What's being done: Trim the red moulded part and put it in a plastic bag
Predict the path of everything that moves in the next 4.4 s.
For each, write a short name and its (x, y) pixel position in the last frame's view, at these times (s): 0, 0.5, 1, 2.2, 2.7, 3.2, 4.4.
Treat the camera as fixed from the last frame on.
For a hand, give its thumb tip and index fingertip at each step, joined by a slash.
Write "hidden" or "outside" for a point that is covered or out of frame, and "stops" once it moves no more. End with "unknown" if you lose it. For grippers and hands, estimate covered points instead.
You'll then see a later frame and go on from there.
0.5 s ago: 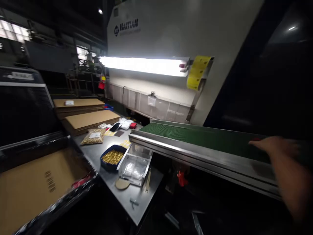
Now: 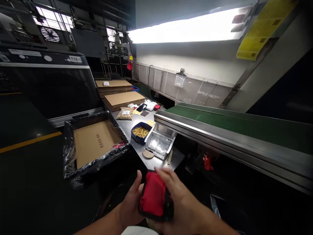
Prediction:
red and black moulded part: (154, 194) (121, 176) (108, 172) (121, 176) (120, 175) (117, 165) (116, 172)
round beige buffing disc: (148, 153) (148, 153) (143, 160) (145, 175) (136, 176) hidden (145, 153)
left hand: (144, 171)/(165, 184) (110, 164)/(123, 157) (95, 158)/(115, 156) (115, 158)/(130, 163) (115, 158)/(129, 163) (108, 159)/(124, 154) (122, 200)/(126, 160)
right hand: (159, 227)/(156, 169) (141, 163)/(146, 153) (136, 159)/(138, 159) (132, 173)/(133, 170) (125, 177)/(125, 177) unknown

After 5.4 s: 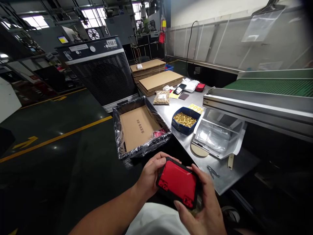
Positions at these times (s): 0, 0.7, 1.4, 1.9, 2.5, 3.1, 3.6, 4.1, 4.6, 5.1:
red and black moulded part: (178, 183) (172, 179) (175, 183) (172, 183) (173, 187) (173, 192) (174, 197) (174, 193) (174, 193) (175, 196)
metal nail clipper: (212, 172) (211, 172) (213, 165) (170, 175) (171, 175) stops
left hand: (166, 158)/(172, 161) (155, 149)/(174, 154) (156, 151)/(176, 158) (157, 153)/(176, 158) (157, 154)/(177, 160) (161, 155)/(179, 165) (166, 157)/(181, 169) (163, 155)/(180, 166) (163, 156)/(181, 167) (166, 156)/(182, 169)
right hand: (178, 198)/(195, 167) (201, 172)/(204, 169) (212, 171)/(211, 165) (173, 177)/(169, 178) (175, 179)/(172, 180) (176, 182)/(172, 175) (179, 182)/(175, 181) (177, 182)/(174, 181) (176, 183)/(173, 185) (180, 185)/(176, 175)

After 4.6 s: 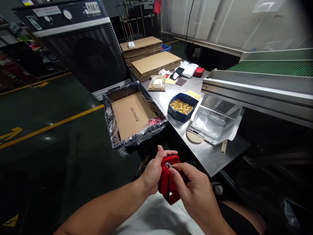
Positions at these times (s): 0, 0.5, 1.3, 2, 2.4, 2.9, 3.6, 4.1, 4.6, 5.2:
red and black moulded part: (170, 180) (171, 183) (173, 182) (173, 187) (174, 187) (176, 188) (187, 175) (190, 181) (196, 186) (196, 177)
metal nail clipper: (169, 166) (169, 164) (184, 173) (173, 167) (171, 165) (175, 162) (206, 162) (203, 162) (199, 156) (211, 168)
left hand: (159, 144)/(177, 154) (161, 144)/(178, 156) (160, 145)/(179, 158) (162, 147)/(179, 160) (165, 146)/(181, 160) (166, 146)/(182, 162) (176, 164)/(179, 153) (199, 193)/(192, 165) (198, 196)/(196, 172) (204, 201)/(187, 173)
right hand: (172, 171)/(169, 172) (176, 173)/(172, 163) (188, 182)/(185, 173) (181, 172)/(176, 163) (180, 170)/(174, 160) (185, 168)/(179, 159) (210, 160)/(203, 167) (206, 157)/(200, 166) (201, 156)/(198, 166) (213, 165)/(207, 167)

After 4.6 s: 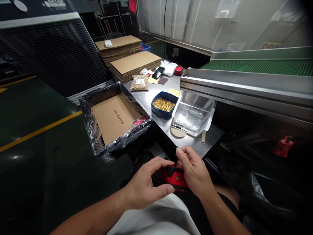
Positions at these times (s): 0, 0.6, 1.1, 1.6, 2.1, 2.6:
red and black moulded part: (175, 178) (177, 169) (182, 171) (181, 177) (177, 182) (170, 174)
metal nail clipper: (178, 149) (190, 159) (200, 159) (201, 158) (211, 164) (221, 184)
left hand: (177, 187)/(176, 165) (182, 190)/(168, 167) (177, 182)/(171, 163) (185, 190)/(171, 180) (185, 192)/(176, 158) (176, 179)/(171, 154)
right hand: (178, 149)/(178, 159) (192, 155)/(187, 158) (206, 155)/(197, 157) (205, 160)/(197, 160) (215, 169)/(206, 161) (227, 194)/(218, 182)

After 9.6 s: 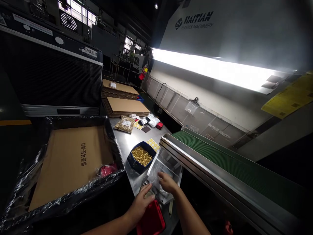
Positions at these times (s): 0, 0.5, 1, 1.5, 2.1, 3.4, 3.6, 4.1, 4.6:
red and black moulded part: (151, 220) (133, 233) outside outside outside outside outside outside outside
clear plastic bag: (152, 186) (132, 222) outside outside hidden outside outside outside outside
left hand: (153, 195)/(152, 185) (119, 229)/(130, 208) (103, 234)/(117, 217) outside outside outside outside outside outside
right hand: (154, 178)/(155, 175) (156, 177)/(159, 169) (157, 178)/(165, 169) outside/(127, 234) unknown

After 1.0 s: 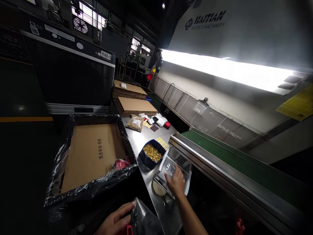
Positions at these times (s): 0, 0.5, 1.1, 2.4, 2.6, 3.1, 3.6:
red and black moulded part: (129, 230) outside outside outside outside outside outside
clear plastic bag: (146, 219) outside hidden outside outside outside outside
left hand: (129, 213)/(137, 203) outside outside outside outside outside outside
right hand: (168, 173)/(176, 166) outside/(146, 219) unknown

